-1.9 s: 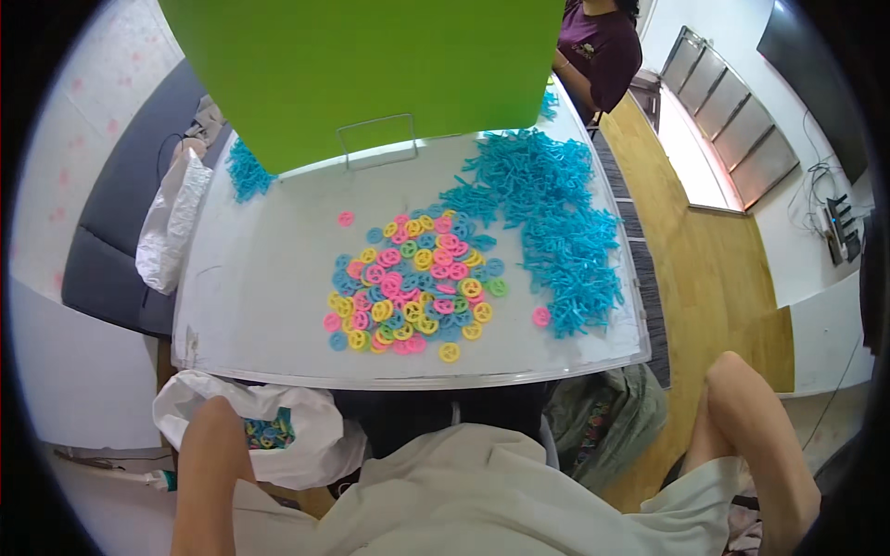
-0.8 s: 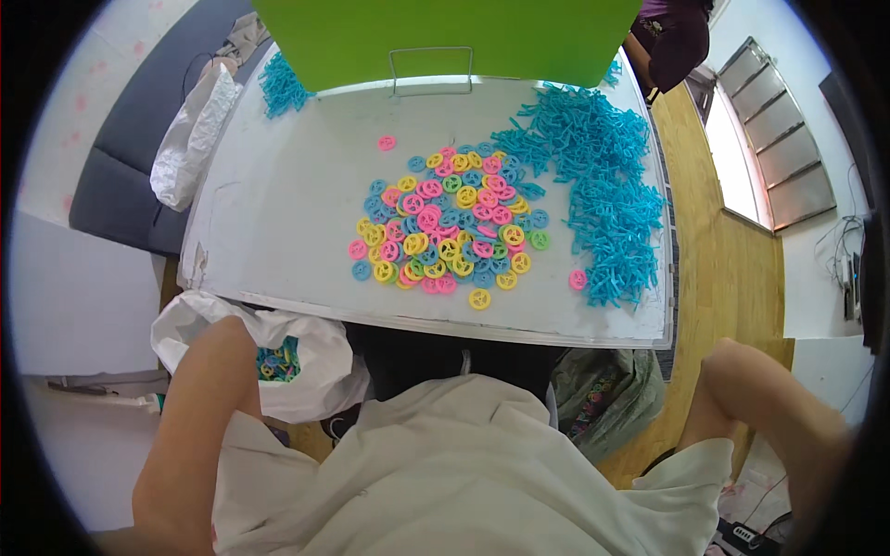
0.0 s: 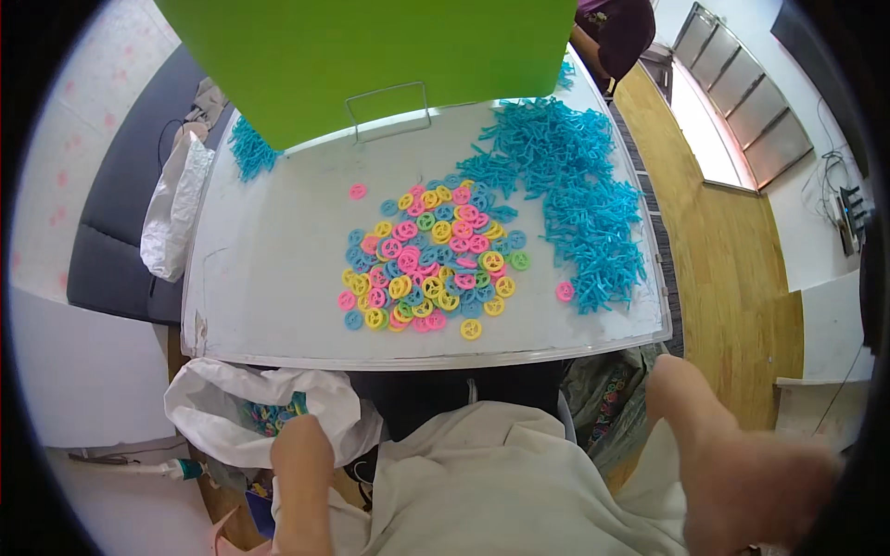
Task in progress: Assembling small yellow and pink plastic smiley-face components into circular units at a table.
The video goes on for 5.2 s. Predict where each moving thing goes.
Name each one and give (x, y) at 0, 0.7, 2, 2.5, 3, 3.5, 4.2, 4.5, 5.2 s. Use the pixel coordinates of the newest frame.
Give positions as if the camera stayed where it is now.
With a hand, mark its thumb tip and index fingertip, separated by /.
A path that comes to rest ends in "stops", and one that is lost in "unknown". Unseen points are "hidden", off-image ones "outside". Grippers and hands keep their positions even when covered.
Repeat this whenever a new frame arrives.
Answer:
pink plastic wheel: hidden hidden hidden hidden (449, 187) (442, 193) (441, 208) (446, 212) (451, 199)
blue plastic toy frame: hidden hidden hidden hidden (494, 185) (473, 188) (469, 203) (475, 208) (476, 201)

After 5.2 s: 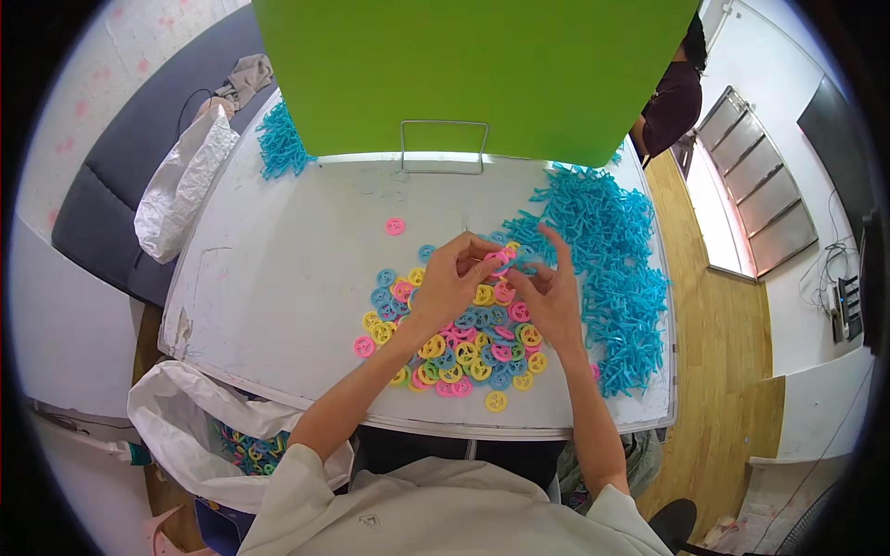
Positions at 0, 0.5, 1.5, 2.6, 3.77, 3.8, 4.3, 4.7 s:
pink plastic wheel: hidden hidden hidden (458, 258) (487, 275) (488, 274) (500, 260) (500, 260)
left hand: (495, 258)/(496, 253) (496, 260)/(505, 252) (493, 260)/(499, 254) (463, 265)/(456, 250) (487, 270)/(484, 270) (487, 270)/(485, 270) (491, 259)/(495, 253) (491, 257)/(498, 251)
right hand: (516, 268)/(523, 247) (516, 273)/(518, 264) (518, 273)/(520, 269) (515, 276)/(520, 266) (509, 286)/(510, 280) (509, 286)/(510, 280) (518, 272)/(523, 257) (512, 278)/(516, 258)

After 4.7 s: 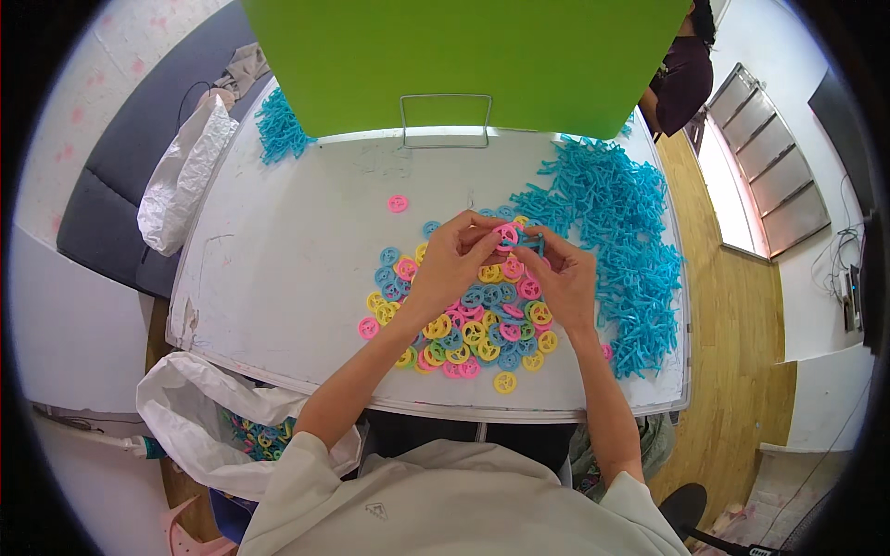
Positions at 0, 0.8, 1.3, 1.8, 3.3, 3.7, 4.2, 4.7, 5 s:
pink plastic wheel: hidden hidden hidden (350, 180) (296, 223) stops
blue plastic toy frame: (528, 240) (526, 244) (516, 254) (359, 200) (297, 242) stops
pink plastic wheel: (506, 235) (505, 238) (502, 237) (348, 218) (280, 248) stops
pink plastic wheel: (398, 204) (398, 204) (398, 204) (398, 204) (496, 235) (494, 235) (500, 238) (504, 242) (507, 244)
blue plastic toy frame: hidden hidden hidden (585, 247) (533, 226) (525, 233) (525, 247) stops
left hand: (498, 233)/(505, 226) (496, 239)/(500, 229) (491, 232)/(501, 225) (341, 175)/(357, 169) (489, 227)/(501, 225) (492, 228)/(503, 223) (495, 233)/(502, 224) stops
right hand: (521, 255)/(525, 234) (516, 253)/(519, 239) (526, 262)/(520, 225) (568, 241)/(571, 223) (555, 227)/(541, 214) (545, 236)/(533, 218) (525, 254)/(522, 247) (526, 252)/(518, 254) (525, 253)/(518, 258)

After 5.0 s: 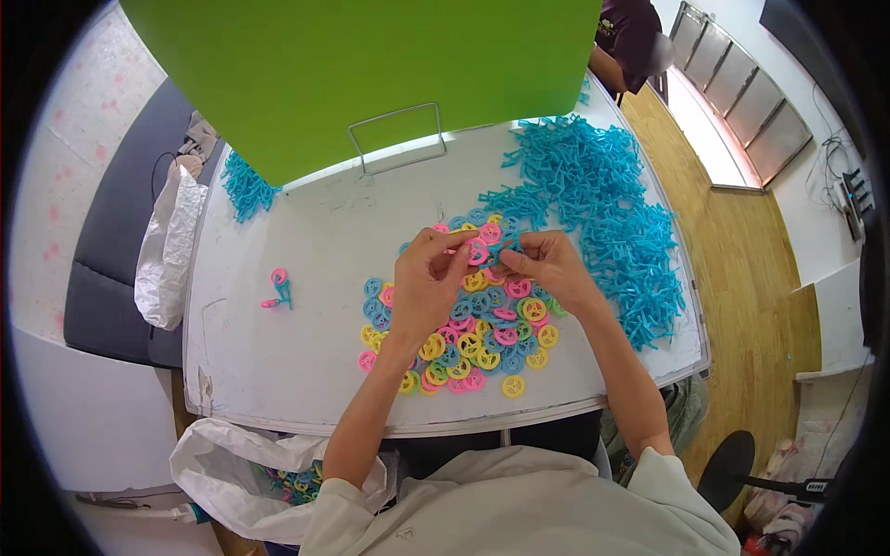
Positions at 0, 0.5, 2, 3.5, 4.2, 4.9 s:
pink plastic wheel: (476, 252) (473, 251) (472, 245) (475, 251) (459, 244) hidden
blue plastic toy frame: (505, 247) (502, 247) (491, 247) (494, 251) (479, 236) (520, 235)
left hand: (467, 247)/(475, 234) (464, 247)/(468, 235) (462, 241)/(471, 231) (466, 246)/(472, 238) (462, 242)/(466, 227) (447, 260)/(443, 245)
right hand: (501, 254)/(496, 260) (500, 251)/(501, 264) (496, 266)/(490, 233) (491, 263)/(494, 238) (494, 263)/(497, 210) (513, 239)/(511, 242)

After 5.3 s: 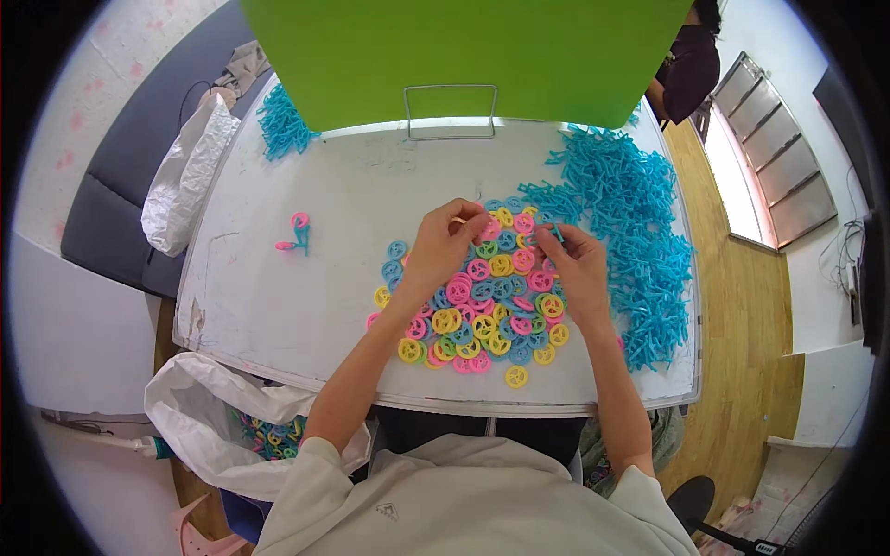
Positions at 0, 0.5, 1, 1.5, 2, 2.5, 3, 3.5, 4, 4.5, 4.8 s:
pink plastic wheel: hidden hidden hidden hidden hidden (454, 197) (369, 232) (304, 264) stops
blue plastic toy frame: (548, 231) (536, 242) (526, 244) (523, 240) (531, 241) (460, 213) (360, 248) (291, 277) stops
pink plastic wheel: (488, 228) (499, 241) (495, 243) (499, 233) (511, 237) (461, 245) (350, 261) (276, 274) stops
pink plastic wheel: hidden hidden hidden hidden hidden hidden (474, 209) (472, 211) (490, 216) (515, 230) (503, 219)
blue plastic toy frame: hidden hidden hidden hidden hidden hidden hidden (571, 196) (544, 217) (550, 222) (556, 225)
left hand: (484, 224)/(484, 216) (504, 236)/(502, 234) (494, 242)/(494, 236) (504, 228)/(503, 221) (500, 237)/(509, 226) (439, 190)/(455, 187) (315, 196)/(314, 179) (459, 225)/(473, 204) (490, 210)/(493, 208) (497, 237)/(513, 236) (497, 227)/(501, 211)
right hand: (537, 238)/(534, 231) (522, 246)/(524, 238) (512, 252)/(516, 246) (528, 240)/(527, 227) (524, 245)/(524, 240) (549, 234)/(540, 214) (563, 211)/(565, 194) (566, 197)/(572, 187) (551, 216)/(550, 196) (545, 231)/(542, 215) (546, 236)/(551, 219)

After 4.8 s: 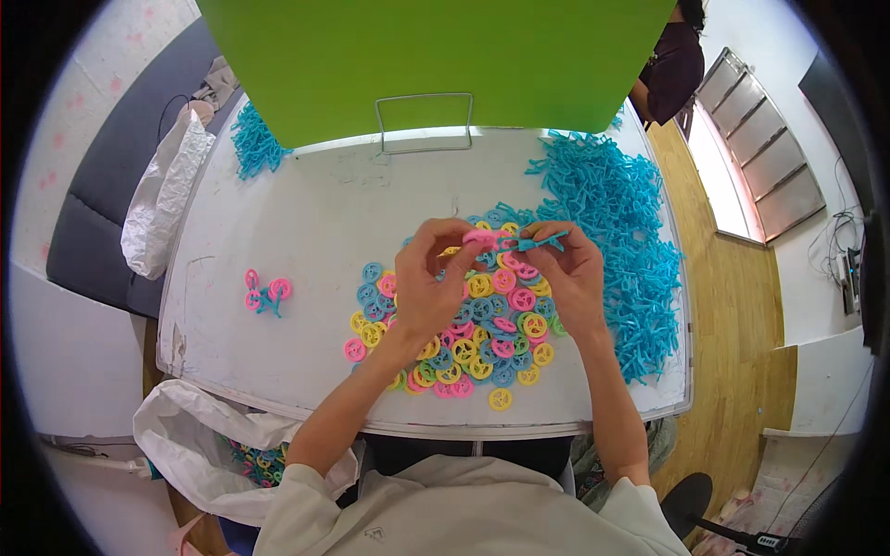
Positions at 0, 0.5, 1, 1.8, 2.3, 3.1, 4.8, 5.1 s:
pink plastic wheel: (481, 240) (484, 246) (481, 246) (499, 253) (471, 242) (479, 244) (474, 252) (475, 255)
blue plastic toy frame: (538, 243) (528, 246) (513, 246) (523, 248) (509, 236) (538, 243) (510, 257) (507, 259)
left hand: (476, 248)/(480, 231) (484, 245)/(484, 240) (478, 248)/(481, 237) (487, 255)/(496, 236) (481, 248)/(480, 237) (481, 245)/(482, 236) (471, 246)/(469, 253) (468, 249)/(469, 254)
right hand: (528, 254)/(533, 237) (520, 258)/(523, 242) (510, 257)/(518, 222) (515, 247)/(520, 236) (511, 245)/(523, 222) (520, 242)/(518, 232) (496, 257)/(491, 255) (491, 262)/(489, 259)

